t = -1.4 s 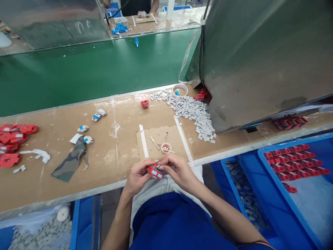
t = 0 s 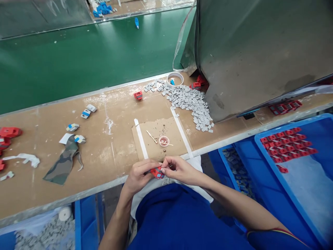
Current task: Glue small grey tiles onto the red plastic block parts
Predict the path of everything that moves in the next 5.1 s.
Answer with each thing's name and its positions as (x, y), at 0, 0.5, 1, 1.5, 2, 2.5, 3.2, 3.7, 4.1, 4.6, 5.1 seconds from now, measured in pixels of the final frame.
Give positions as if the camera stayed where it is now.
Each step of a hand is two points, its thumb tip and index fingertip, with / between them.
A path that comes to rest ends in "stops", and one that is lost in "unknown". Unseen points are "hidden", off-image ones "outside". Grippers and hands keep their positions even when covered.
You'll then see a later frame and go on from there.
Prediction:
red plastic block with grey tiles: (158, 173) (159, 174) (164, 165) (165, 169) (165, 166) (161, 168) (165, 178) (164, 176) (159, 182) (158, 196) (159, 211)
left hand: (159, 173)/(163, 167) (158, 172)/(163, 168) (157, 173)/(158, 170) (160, 175)/(159, 173) (165, 175)/(162, 160) (166, 173)/(164, 155) (170, 187)/(168, 165) (171, 188)/(168, 166) (164, 193)/(162, 171) (167, 211)/(164, 180) (166, 222)/(165, 201)
right hand: (158, 172)/(163, 173) (161, 173)/(160, 167) (164, 172)/(161, 161) (163, 178)/(161, 168) (170, 172)/(165, 164) (167, 169)/(165, 168) (169, 179)/(170, 178) (168, 177)/(170, 179) (162, 183)/(168, 185) (165, 196)/(165, 196) (164, 211)/(168, 214)

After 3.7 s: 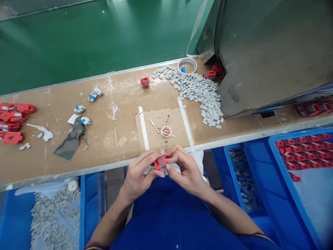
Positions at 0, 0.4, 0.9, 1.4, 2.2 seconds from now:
red plastic block with grey tiles: (161, 163) (155, 168) (152, 180) (151, 194) (154, 178)
left hand: (166, 175)/(166, 154) (159, 179)/(159, 159) (159, 195)/(159, 167) (157, 205)/(159, 186) (159, 187)/(154, 160)
right hand: (165, 165)/(166, 168) (159, 170)/(163, 172) (159, 182)/(159, 182) (157, 195)/(160, 199) (154, 184)/(153, 169)

